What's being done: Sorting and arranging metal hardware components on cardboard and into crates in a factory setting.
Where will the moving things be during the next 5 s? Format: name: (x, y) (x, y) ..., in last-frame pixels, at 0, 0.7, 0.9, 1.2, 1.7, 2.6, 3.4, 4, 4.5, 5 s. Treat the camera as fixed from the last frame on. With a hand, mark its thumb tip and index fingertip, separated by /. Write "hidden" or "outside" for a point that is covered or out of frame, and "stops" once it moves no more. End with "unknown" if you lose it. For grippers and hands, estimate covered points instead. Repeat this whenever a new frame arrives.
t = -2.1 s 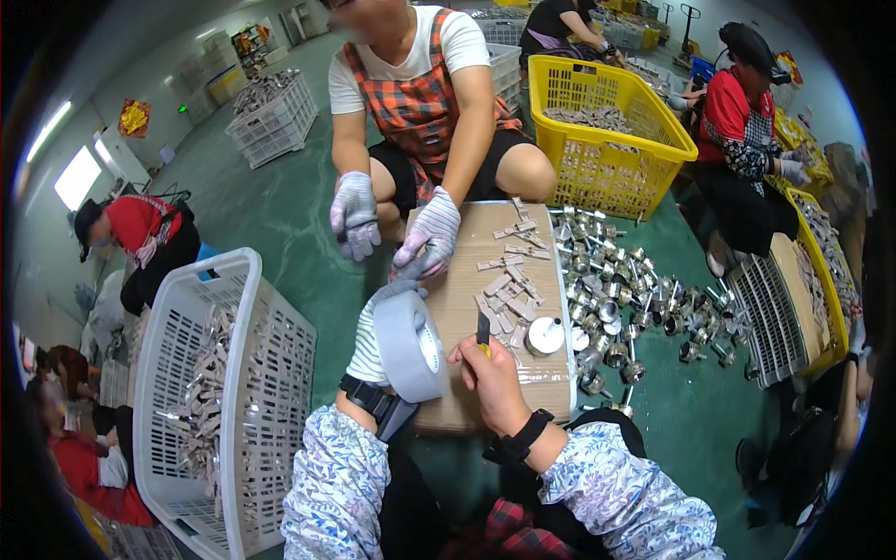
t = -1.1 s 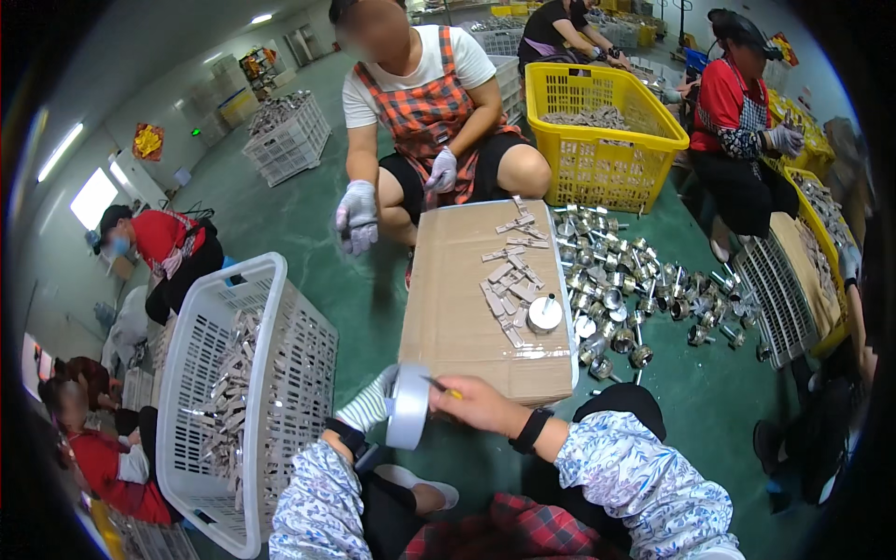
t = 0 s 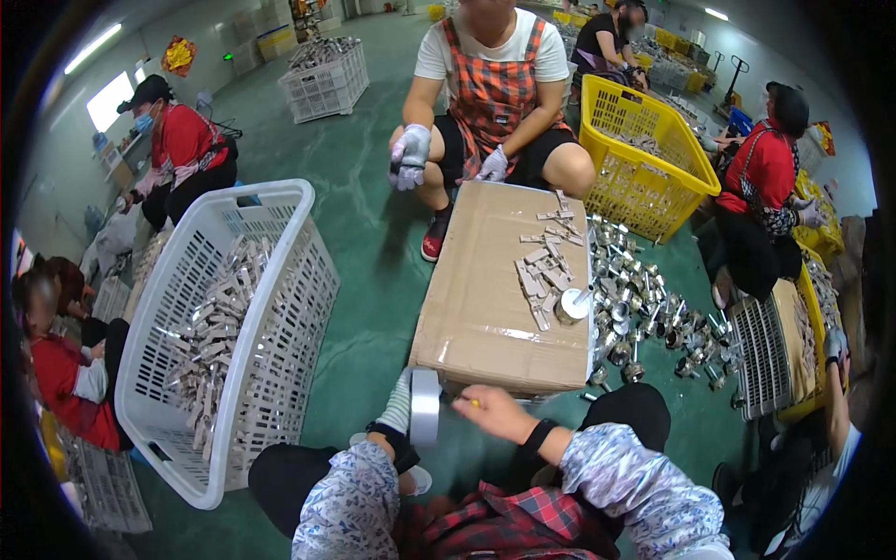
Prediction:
grey tape roll: (424, 407) (415, 409) (412, 410) (413, 412) (413, 414) (416, 414) (412, 416) stops
small yellow-handled knife: (466, 402) (501, 368) (499, 372) (500, 375) (499, 374) (498, 375) (494, 376) stops
right hand: (456, 404)/(464, 406) (505, 374)/(508, 364) (504, 375)/(506, 363) (505, 380)/(505, 366) (501, 376)/(509, 368) (504, 381)/(505, 366) (500, 381)/(505, 367) stops

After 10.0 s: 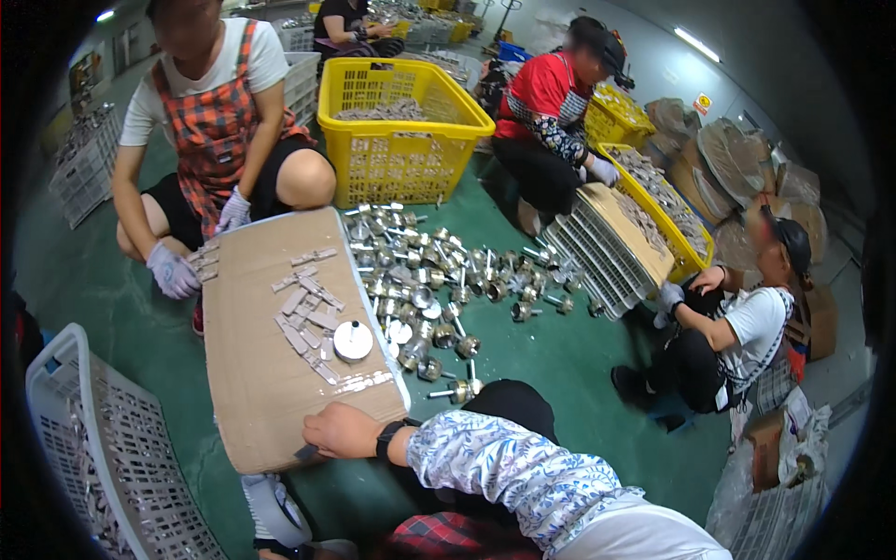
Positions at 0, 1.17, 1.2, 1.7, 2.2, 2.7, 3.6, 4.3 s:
left hand: (260, 473)/(262, 461) (263, 466)/(264, 458) (263, 467)/(264, 459) (293, 501)/(286, 494) (296, 500)/(287, 492) (295, 497)/(284, 482) (312, 500)/(302, 485) (303, 502)/(292, 477)
right hand: (321, 451)/(319, 438) (324, 446)/(320, 435) (324, 446)/(320, 435) (321, 447)/(319, 436) (317, 450)/(313, 436) (317, 448)/(314, 435) (303, 446)/(305, 439) (306, 446)/(307, 440)

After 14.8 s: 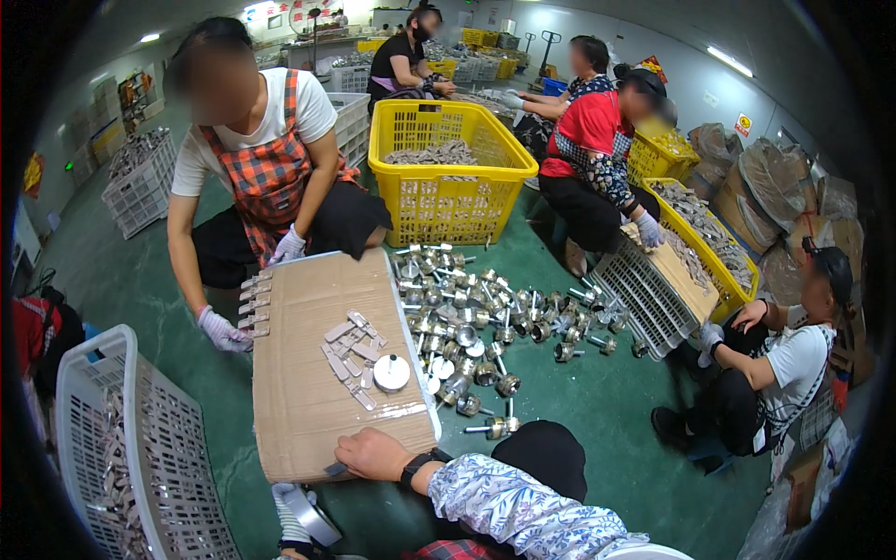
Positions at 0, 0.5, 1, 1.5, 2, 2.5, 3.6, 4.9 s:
grey tape roll: (311, 515) (310, 516) (311, 515) (311, 516) (312, 516) (313, 517) (319, 502) (326, 504)
small yellow-handled knife: (337, 468) (335, 468) (337, 467) (334, 469) (336, 467) (341, 467) (350, 459) (371, 443)
left hand: (283, 486)/(286, 477) (283, 486)/(285, 478) (283, 485)/(285, 479) (282, 485)/(285, 482) (284, 485)/(285, 482) (290, 483)/(294, 481) (298, 475)/(308, 478) (304, 472)/(317, 477)
right hand: (347, 467)/(346, 456) (347, 467)/(345, 456) (349, 466)/(347, 455) (347, 466)/(345, 456) (346, 465)/(346, 456) (352, 463)/(351, 456) (359, 475)/(355, 449) (380, 448)/(370, 436)

